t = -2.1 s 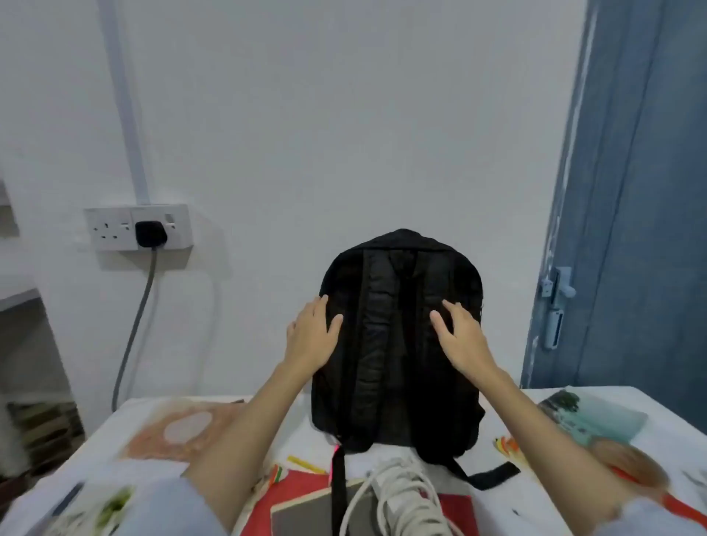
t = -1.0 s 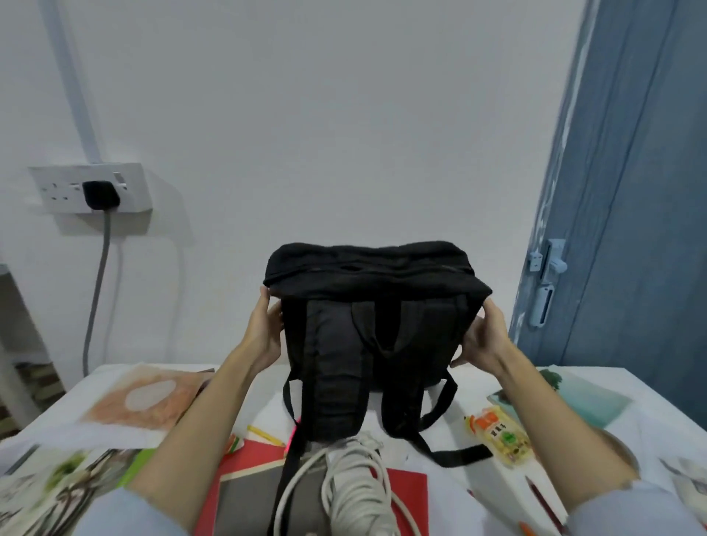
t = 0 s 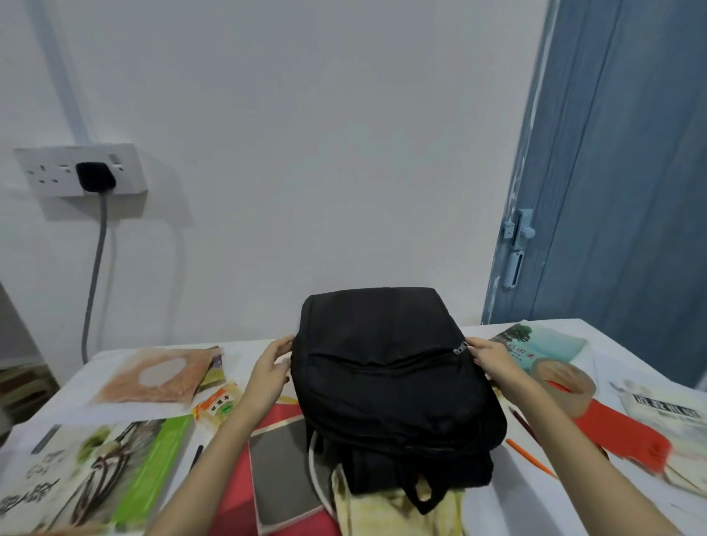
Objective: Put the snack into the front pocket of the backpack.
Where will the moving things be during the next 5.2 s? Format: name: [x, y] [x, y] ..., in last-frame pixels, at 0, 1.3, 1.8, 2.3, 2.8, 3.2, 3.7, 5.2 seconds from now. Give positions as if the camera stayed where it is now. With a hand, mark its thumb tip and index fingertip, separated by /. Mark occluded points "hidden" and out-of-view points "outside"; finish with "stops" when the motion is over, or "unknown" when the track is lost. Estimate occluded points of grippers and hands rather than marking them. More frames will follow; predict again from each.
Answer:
black backpack: [392, 376] [400, 380] [399, 385] [400, 385] [402, 387] [403, 392] [401, 389] [394, 389]
purple and yellow layer cake packet: hidden [609, 486] [469, 358] [412, 389] hidden hidden hidden hidden
yellow and orange snack packet: [218, 406] [218, 406] [218, 406] [218, 406] [218, 406] [236, 401] [235, 376] [392, 372]
left hand: [294, 354]/[299, 334] [369, 371]/[376, 339] [342, 345]/[371, 318] [398, 380]/[386, 353] [398, 372]/[385, 363] [245, 409]/[226, 390] [237, 384]/[234, 378] [387, 372]/[383, 360]
right hand: [462, 349]/[448, 341] [620, 499]/[645, 483] [487, 373]/[473, 364] [431, 379]/[447, 345] [417, 365]/[423, 362] [380, 366]/[383, 360] [383, 355]/[387, 351] [530, 370]/[522, 366]

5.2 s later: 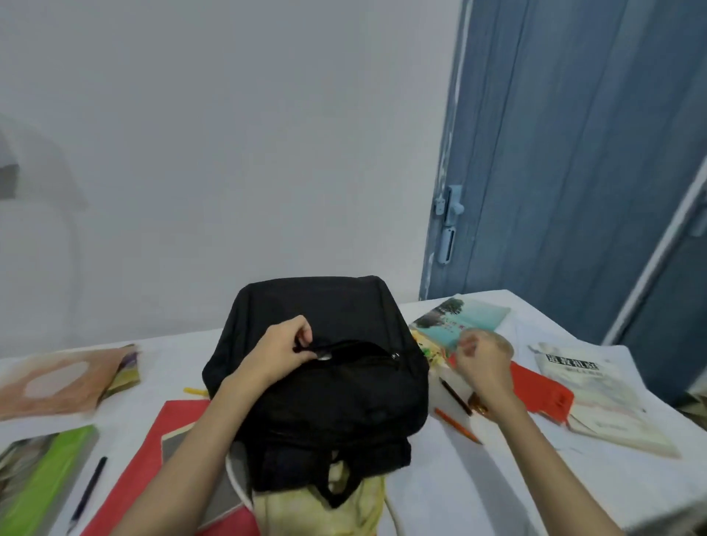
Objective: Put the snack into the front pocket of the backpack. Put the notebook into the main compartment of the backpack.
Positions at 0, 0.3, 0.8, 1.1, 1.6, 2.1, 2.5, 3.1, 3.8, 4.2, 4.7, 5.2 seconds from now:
black backpack: [320, 374] [319, 373] [320, 374] [323, 373] [319, 379] [323, 376] [322, 376] [323, 374] [319, 379] [319, 376] [357, 356] [422, 357]
brown snack packet: [481, 406] [485, 404] [484, 374] [433, 329] [335, 360] [351, 373] [355, 356] hidden hidden hidden hidden hidden
yellow and orange snack packet: [429, 348] [429, 348] [429, 348] [429, 348] [429, 348] [427, 348] [426, 347] [425, 352] [323, 347] [426, 345] stops
left hand: [315, 356]/[307, 345] [302, 355]/[311, 358] [301, 344]/[316, 343] [294, 330]/[311, 325] [337, 368]/[321, 340] [346, 387]/[338, 354] [341, 354]/[331, 328] [301, 360]/[311, 356] [276, 318]/[296, 306] [248, 320]/[246, 308] [270, 344]/[276, 308] [316, 351]/[320, 330]
right hand: [456, 342]/[448, 339] [477, 410]/[490, 402] [500, 382]/[505, 376] [467, 321]/[463, 321] [350, 363]/[337, 354] [379, 341]/[373, 345] [437, 363]/[427, 351] [424, 346]/[422, 355] [340, 364]/[340, 358] [391, 313]/[387, 317] [439, 316]/[433, 292] [492, 328]/[479, 306]

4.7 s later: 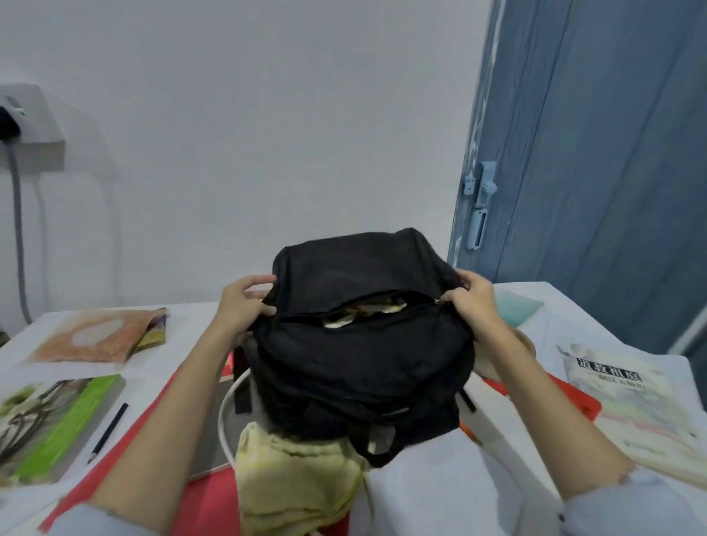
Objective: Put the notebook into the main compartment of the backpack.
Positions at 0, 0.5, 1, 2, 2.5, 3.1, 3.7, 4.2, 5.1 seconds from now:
black backpack: [362, 337] [427, 343] [423, 344] [405, 353] [306, 311] stops
white power strip with coiled cord: hidden [325, 380] [318, 376] [191, 334] [181, 337] [165, 338] stops
purple and yellow layer cake packet: [152, 330] [152, 330] [152, 330] [152, 330] [152, 330] [152, 330] [152, 330] [153, 330] [181, 271]
left hand: [268, 317]/[277, 282] [314, 327]/[320, 307] [296, 376]/[289, 354] [174, 360]/[146, 338] [168, 371]/[147, 355] outside outside [97, 356]/[100, 334] [108, 328]/[114, 315]
right hand: [446, 302]/[443, 277] [507, 319]/[497, 295] [500, 313]/[492, 299] [470, 326]/[481, 311] [388, 300]/[378, 285] [45, 460]/[48, 434] [132, 349]/[135, 325] [148, 324]/[146, 314] [189, 261]/[173, 268]

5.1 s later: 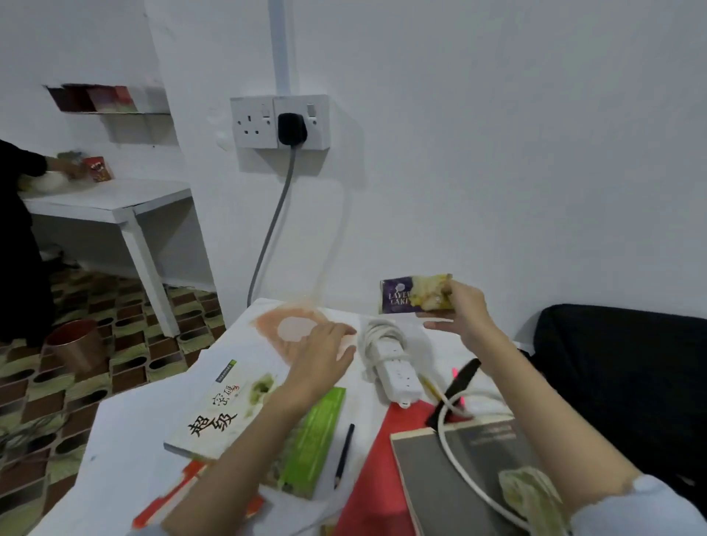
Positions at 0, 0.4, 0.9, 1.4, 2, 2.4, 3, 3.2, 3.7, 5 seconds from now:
black backpack: [630, 387] [630, 387] outside outside outside outside outside outside outside [612, 382]
white power strip with coiled cord: [391, 362] [391, 362] [391, 362] [391, 362] [391, 362] [391, 362] [391, 362] [391, 362] [391, 362] [379, 351]
purple and yellow layer cake packet: [416, 294] [679, 393] outside outside hidden hidden hidden hidden hidden hidden
left hand: [351, 342]/[353, 327] [595, 423]/[589, 407] [683, 446]/outside outside outside outside outside outside [642, 476]/[622, 456] [310, 333]/[272, 335]
right hand: [443, 289]/[428, 294] outside outside outside outside outside outside outside outside/[706, 409] [366, 370]/[382, 333]

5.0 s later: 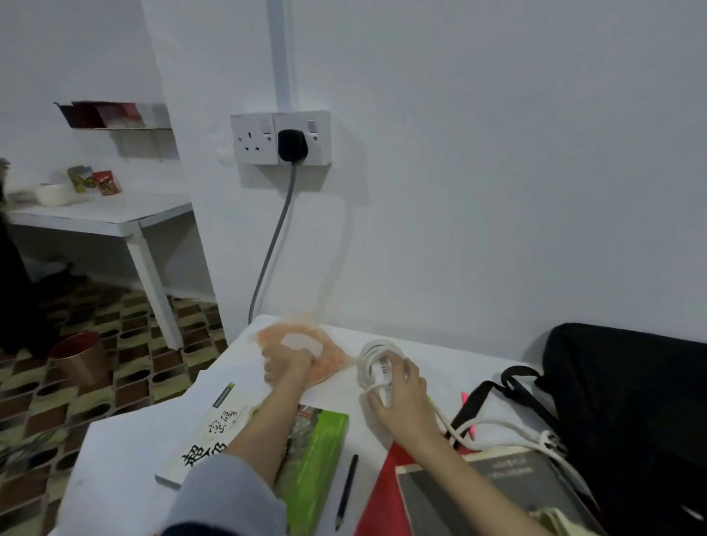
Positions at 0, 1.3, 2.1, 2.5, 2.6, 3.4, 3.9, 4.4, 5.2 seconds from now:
black backpack: [635, 414] outside outside outside outside outside stops
orange snack bag with white label: [303, 348] outside outside outside outside hidden hidden hidden hidden
large red folder: [398, 497] [398, 497] [398, 497] [398, 497] [398, 497] [398, 497] outside [495, 526] outside
purple and yellow layer cake packet: hidden hidden hidden hidden hidden hidden hidden outside [452, 492]
left hand: [310, 353]/[271, 355] [666, 516]/[659, 497] [706, 442]/outside outside outside [478, 505]/[494, 512] outside outside outside/[463, 512]
right hand: [368, 395]/[385, 355] outside outside outside outside outside outside outside outside

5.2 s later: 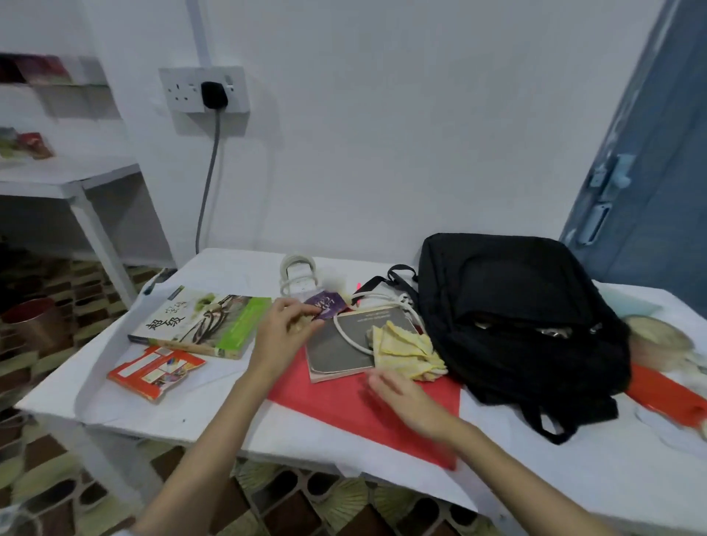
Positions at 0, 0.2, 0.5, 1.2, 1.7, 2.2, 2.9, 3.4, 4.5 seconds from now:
purple and yellow layer cake packet: [318, 308] [402, 305] [507, 327] [511, 307] [518, 312] [518, 312] hidden hidden hidden
left hand: [323, 322]/[319, 311] [406, 321]/[399, 287] [501, 324]/[490, 304] [499, 299]/[490, 300] [488, 313]/[508, 295] [534, 332]/[519, 299] [581, 315]/[574, 294] [597, 329]/[597, 324] [436, 300]/[428, 299]
right hand: [360, 377]/[358, 376] [460, 300]/[444, 317] [525, 331]/[518, 328] [531, 313]/[517, 303] [566, 303]/[561, 302] [577, 332]/[581, 322] [599, 320]/[603, 313] [614, 336]/[622, 313] [580, 335]/[573, 327]

